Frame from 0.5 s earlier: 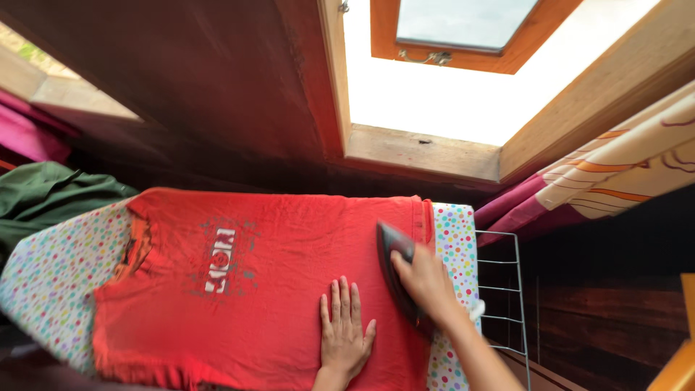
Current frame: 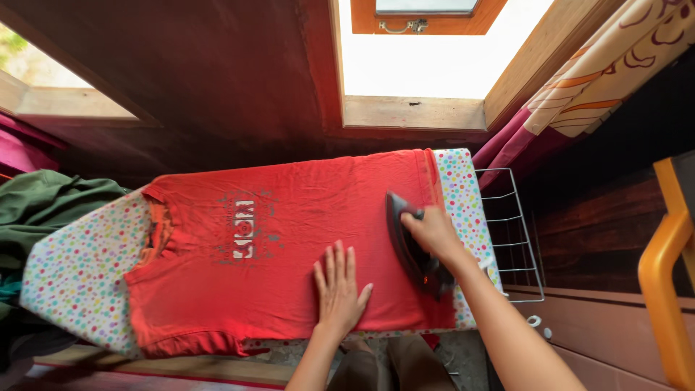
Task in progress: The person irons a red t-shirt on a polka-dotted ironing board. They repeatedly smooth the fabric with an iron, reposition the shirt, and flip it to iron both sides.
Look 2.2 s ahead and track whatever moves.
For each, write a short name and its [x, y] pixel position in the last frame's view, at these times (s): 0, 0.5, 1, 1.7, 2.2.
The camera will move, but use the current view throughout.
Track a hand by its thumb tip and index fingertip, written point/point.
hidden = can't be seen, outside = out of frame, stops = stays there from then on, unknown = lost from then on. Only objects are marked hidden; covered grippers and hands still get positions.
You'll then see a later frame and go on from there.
black clothes iron: [415, 244] [411, 265] [401, 265] [440, 223] [443, 208]
left hand: [370, 287]/[347, 249] [364, 292]/[341, 255] [365, 291]/[341, 254] [374, 285]/[342, 261] [413, 287]/[379, 271]
right hand: [405, 218]/[419, 232] [396, 240]/[415, 245] [386, 254]/[405, 245] [426, 197]/[444, 192] [451, 220]/[455, 217]

